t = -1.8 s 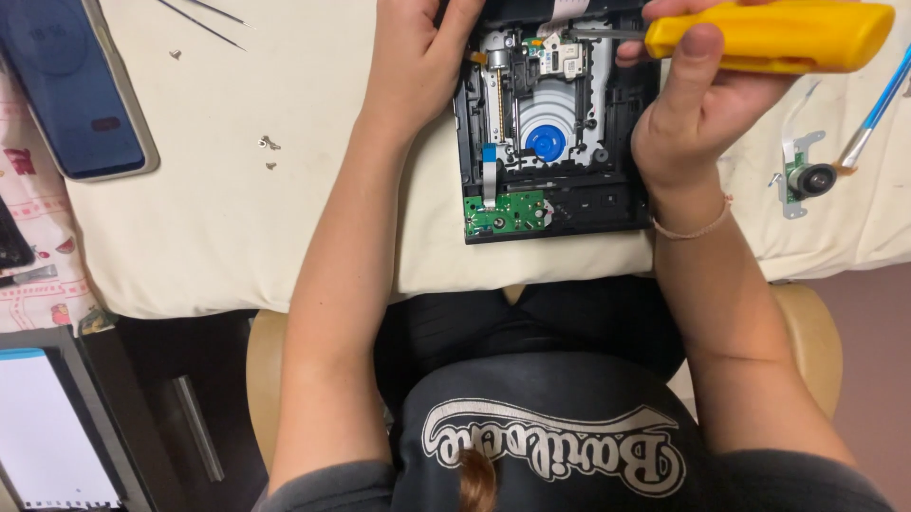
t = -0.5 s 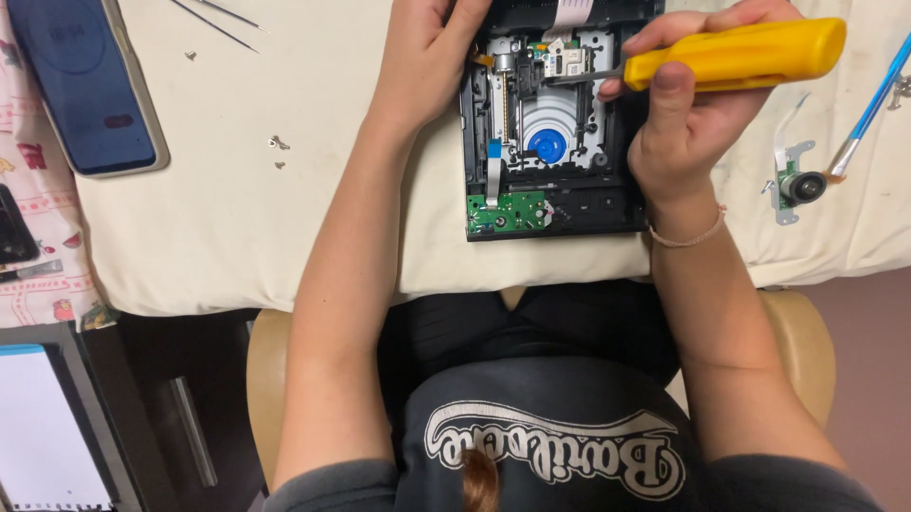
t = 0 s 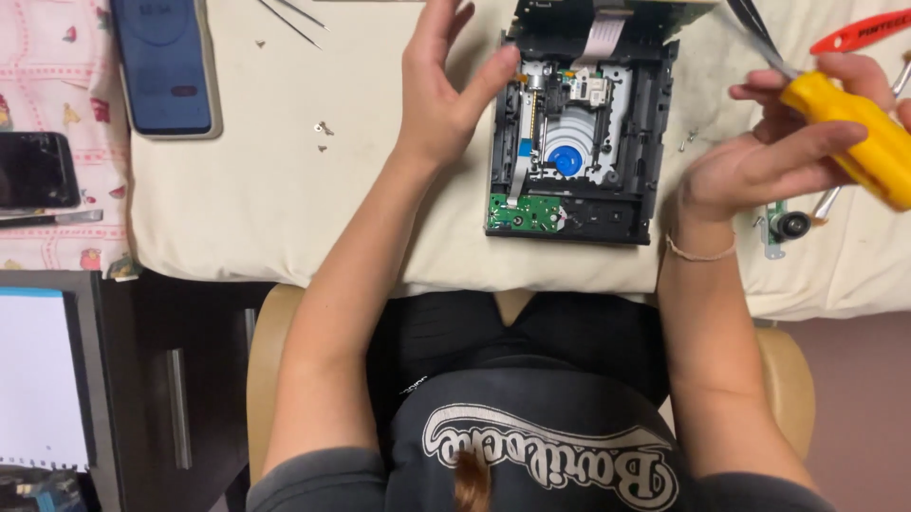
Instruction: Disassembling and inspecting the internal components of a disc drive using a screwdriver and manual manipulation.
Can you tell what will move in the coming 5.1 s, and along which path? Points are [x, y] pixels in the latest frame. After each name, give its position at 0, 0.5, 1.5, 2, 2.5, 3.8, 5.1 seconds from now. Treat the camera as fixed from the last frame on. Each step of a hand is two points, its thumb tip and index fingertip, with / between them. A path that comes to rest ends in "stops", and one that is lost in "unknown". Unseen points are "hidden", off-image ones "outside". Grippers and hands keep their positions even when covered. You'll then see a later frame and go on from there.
yellow-handled screwdriver: [840, 121] [678, 208] outside [881, 207] [854, 229] stops
spindle motor on metal bracket: [790, 226] [790, 226] [790, 226] [790, 226] [843, 190] [591, 148] [580, 156]
left hand: [510, 49]/outside [530, 226]/[516, 163] [505, 261]/[519, 247] [527, 252]/[529, 246] [528, 261]/[530, 244] [544, 213]/[547, 69] [548, 213]/[538, 135]
right hand: [863, 133]/[903, 90] [633, 218]/[658, 210] [902, 243]/outside [848, 207]/[864, 191] [841, 194]/[853, 198] [574, 164]/[594, 133] [569, 177]/[574, 146]

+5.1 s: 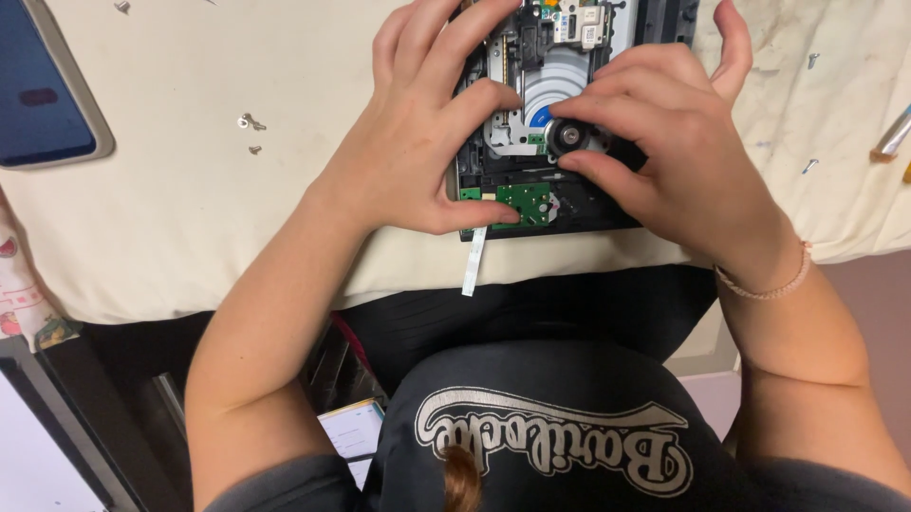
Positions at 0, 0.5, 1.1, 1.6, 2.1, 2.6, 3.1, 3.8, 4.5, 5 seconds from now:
spindle motor on metal bracket: [565, 135] [567, 137] [569, 141] [570, 136] [571, 104] [568, 125] [576, 123] [606, 99] [561, 113] [575, 119]
left hand: [530, 217]/[508, 105] [526, 217]/[512, 115] [525, 221]/[513, 121] [523, 226]/[528, 31] [526, 222]/[525, 64] [526, 221]/[514, 97] [524, 221]/[524, 84] [541, 193]/[547, 102] [538, 144]/[513, 110] [519, 153]/[529, 90]
right hand: [554, 155]/[558, 112] [546, 153]/[568, 113] [612, 130]/[630, 108] [558, 155]/[564, 115] [567, 116]/[566, 80] [566, 138]/[559, 108] [576, 139]/[577, 101] [593, 88]/[620, 74] [598, 79]/[601, 78] [568, 129]/[578, 99]

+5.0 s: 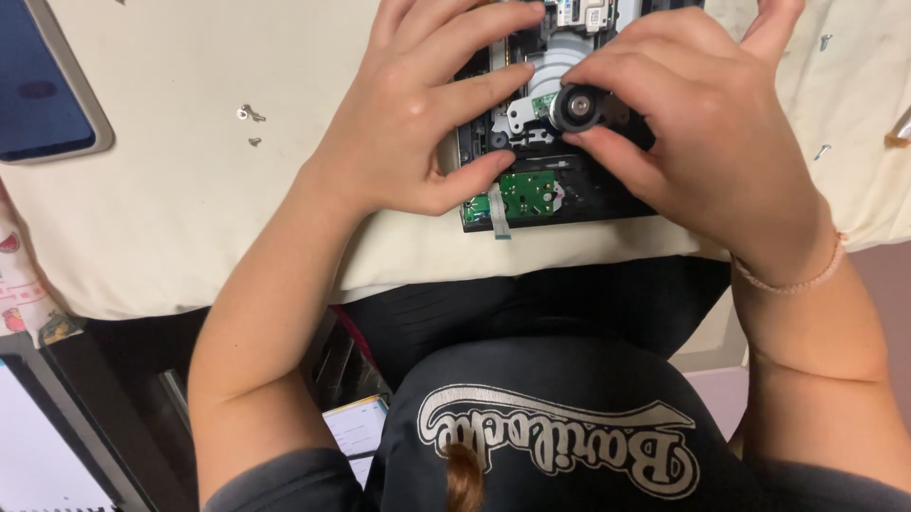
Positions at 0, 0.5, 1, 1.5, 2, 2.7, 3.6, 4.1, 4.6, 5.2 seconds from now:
spindle motor on metal bracket: [575, 107] [569, 117] [572, 134] [572, 129] [581, 128] [577, 125] [623, 94] [583, 101] [573, 113] [562, 133]
left hand: [519, 144]/[528, 78] [506, 153]/[499, 130] [506, 158]/[505, 137] [514, 135]/[508, 120] [552, 207]/[581, 137] [554, 207]/[554, 115] [526, 190]/outside [530, 201]/outside [532, 202]/outside [531, 202]/outside
right hand: [569, 119]/[579, 87] [565, 145]/[581, 108] [562, 153]/[587, 133] [546, 145]/[607, 138] [626, 104]/[639, 90] [639, 90]/[648, 113] [616, 126]/[614, 72] [598, 136]/[585, 72] [604, 126]/[556, 109] [599, 140]/[548, 134]

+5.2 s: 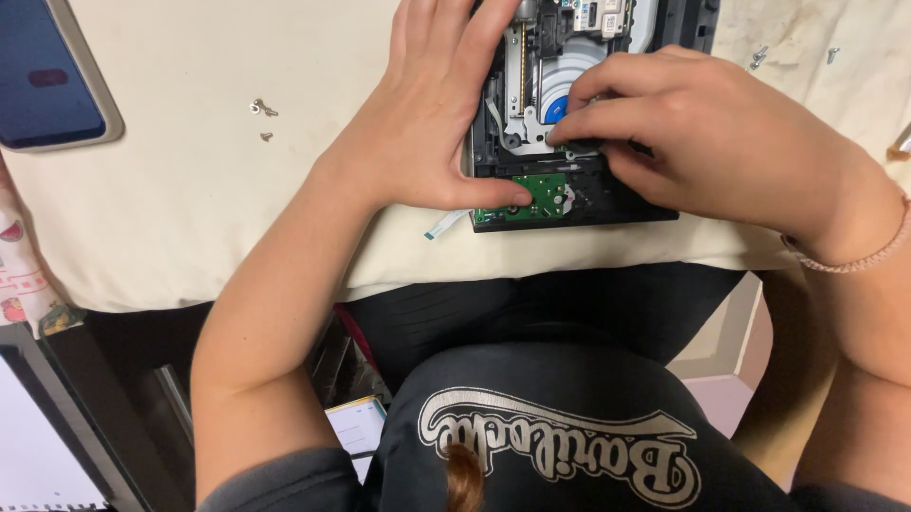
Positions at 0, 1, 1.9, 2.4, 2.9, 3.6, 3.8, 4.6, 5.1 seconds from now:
spindle motor on metal bracket: [578, 135] [595, 117] [588, 118] [593, 115] [597, 100] [592, 109] [589, 109] [573, 133] [574, 125]
left hand: [542, 203]/outside [599, 125]/[615, 106] [579, 116]/[599, 114] [573, 108]/[601, 115] [578, 95]/[607, 92] [583, 119]/[598, 93] [586, 126]/[592, 94] [546, 169]/[520, 102] [551, 171]/[515, 134]
right hand: [611, 144]/[561, 136] [775, 4]/[740, 4] [759, 25]/[718, 20] [619, 108]/[633, 113] [616, 99]/[630, 107] [610, 107]/[622, 112] [615, 102]/[612, 109] [565, 136]/[560, 112] [549, 136]/[578, 112]

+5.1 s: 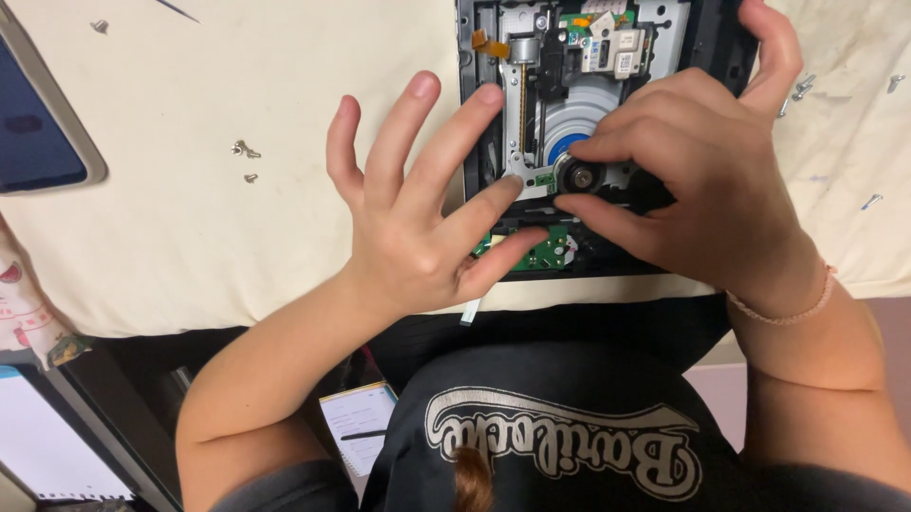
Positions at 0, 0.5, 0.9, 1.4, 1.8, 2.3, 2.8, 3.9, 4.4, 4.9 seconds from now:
spindle motor on metal bracket: [576, 176] [578, 175] [578, 175] [576, 175] [579, 176] [582, 172] [579, 170] [579, 173] [601, 168] [609, 160]
left hand: [546, 236]/[510, 184] [554, 232]/[506, 197] [552, 228]/[505, 192] [548, 223]/[510, 196] [542, 227]/[523, 182] [543, 225]/[497, 201] [542, 225]/[513, 178] [580, 193]/[563, 162] [597, 142]/[607, 117] [624, 154]/[624, 119]
right hand: [549, 181]/[583, 157] [778, 72]/[763, 67] [558, 191]/[573, 147] [546, 176]/[593, 153] [555, 177]/[576, 154] [558, 181]/[584, 149] [554, 173]/[581, 144] [776, 91]/[732, 78] [694, 125]/[651, 147] [649, 156]/[651, 143]

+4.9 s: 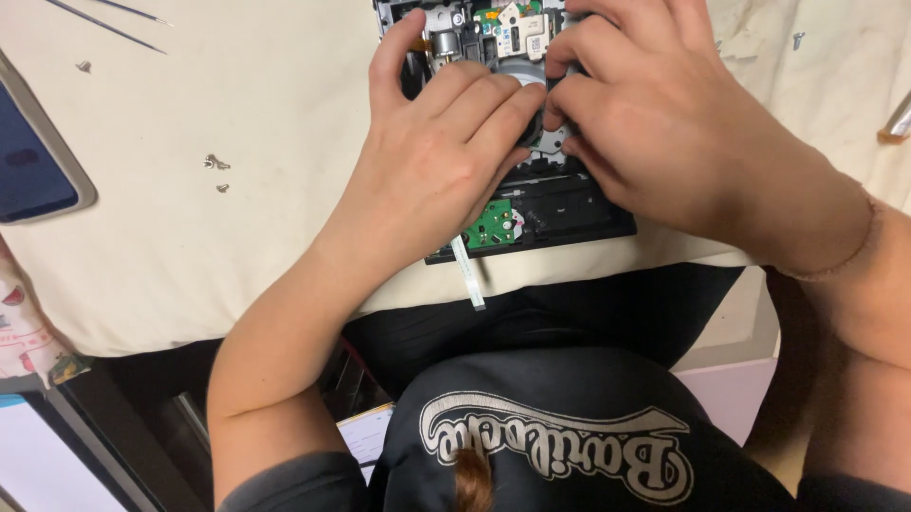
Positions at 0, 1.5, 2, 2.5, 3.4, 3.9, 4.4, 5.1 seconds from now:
spindle motor on metal bracket: [527, 131] [506, 139] [510, 146] [508, 147] [516, 136] [504, 129] [505, 127] [505, 141]
open black disc drive: [515, 117] [513, 131] [516, 137] [517, 141] [522, 127] [522, 127] [512, 124] [513, 123]
left hand: [537, 124]/[533, 92] [501, 169]/[494, 135] [520, 170]/[508, 131] [518, 166]/[511, 125] [506, 157]/[487, 136] [454, 239]/[434, 31] [459, 254]/[437, 20] [460, 255]/[443, 22]
right hand: [572, 129]/[571, 116] [588, 156]/[564, 153] [609, 155]/[563, 142] [607, 153]/[558, 138] [612, 84]/[593, 70] [500, 149]/[512, 96] [510, 134]/[497, 110] [505, 153]/[481, 150]

